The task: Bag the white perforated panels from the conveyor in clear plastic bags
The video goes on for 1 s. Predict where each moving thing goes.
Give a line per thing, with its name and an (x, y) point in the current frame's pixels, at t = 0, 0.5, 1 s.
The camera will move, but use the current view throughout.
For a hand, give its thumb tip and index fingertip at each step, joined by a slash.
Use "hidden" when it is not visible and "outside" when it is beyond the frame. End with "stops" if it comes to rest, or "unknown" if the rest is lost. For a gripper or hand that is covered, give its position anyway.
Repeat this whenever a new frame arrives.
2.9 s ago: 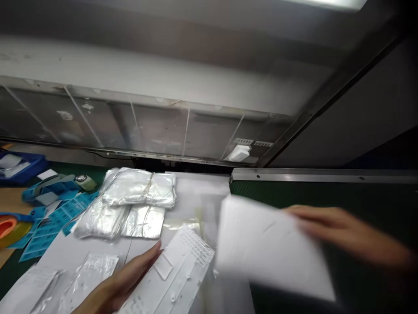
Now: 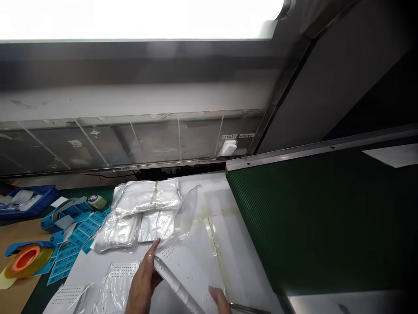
white perforated panel: (185, 277) (180, 301) outside
clear plastic bag: (183, 222) (186, 242) (190, 261)

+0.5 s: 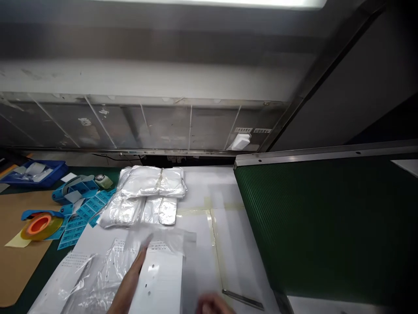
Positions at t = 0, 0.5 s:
white perforated panel: (178, 282) (170, 303)
clear plastic bag: (188, 229) (189, 247)

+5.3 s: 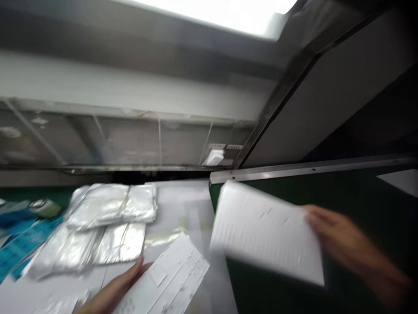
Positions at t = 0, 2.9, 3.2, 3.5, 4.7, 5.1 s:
white perforated panel: (268, 232) hidden outside outside outside outside
clear plastic bag: hidden hidden hidden (116, 248) hidden (122, 277)
left hand: (144, 264)/(161, 274) (124, 244)/(124, 242) (124, 239)/(124, 240) (121, 227)/(122, 230) unknown

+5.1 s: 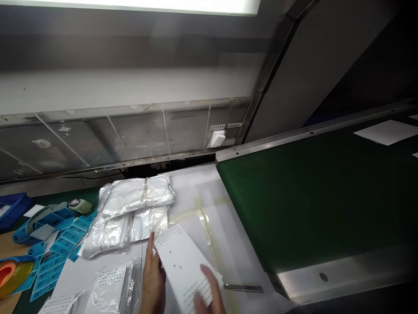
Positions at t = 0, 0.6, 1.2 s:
white perforated panel: (185, 269) (164, 296) (162, 302)
clear plastic bag: (163, 235) (171, 256) (174, 251)
left hand: (155, 247)/(153, 233) (151, 268)/(159, 252) (149, 273)/(159, 257)
right hand: (205, 276)/(205, 262) (203, 272)/(200, 260) (189, 254)/(190, 252)

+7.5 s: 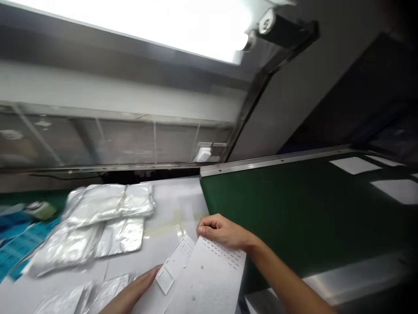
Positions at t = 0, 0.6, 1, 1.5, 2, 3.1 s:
white perforated panel: (210, 279) outside outside outside (147, 312) (162, 288)
right hand: (200, 228)/(203, 239) (154, 264)/(153, 247) outside outside outside/(151, 311) (173, 301)/(168, 284)

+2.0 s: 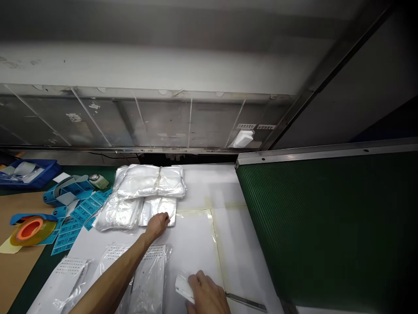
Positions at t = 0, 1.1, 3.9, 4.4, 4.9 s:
white perforated panel: (186, 288) (201, 273) hidden (202, 274) (169, 299)
clear plastic bag: (159, 214) (160, 212) (183, 238) (181, 245) (181, 247)
left hand: (170, 221)/(167, 220) (167, 216)/(165, 217) (166, 233)/(171, 225) (167, 250)/(165, 235) (155, 264)/(163, 250)
right hand: (198, 305)/(190, 288) (212, 287)/(206, 270) unknown

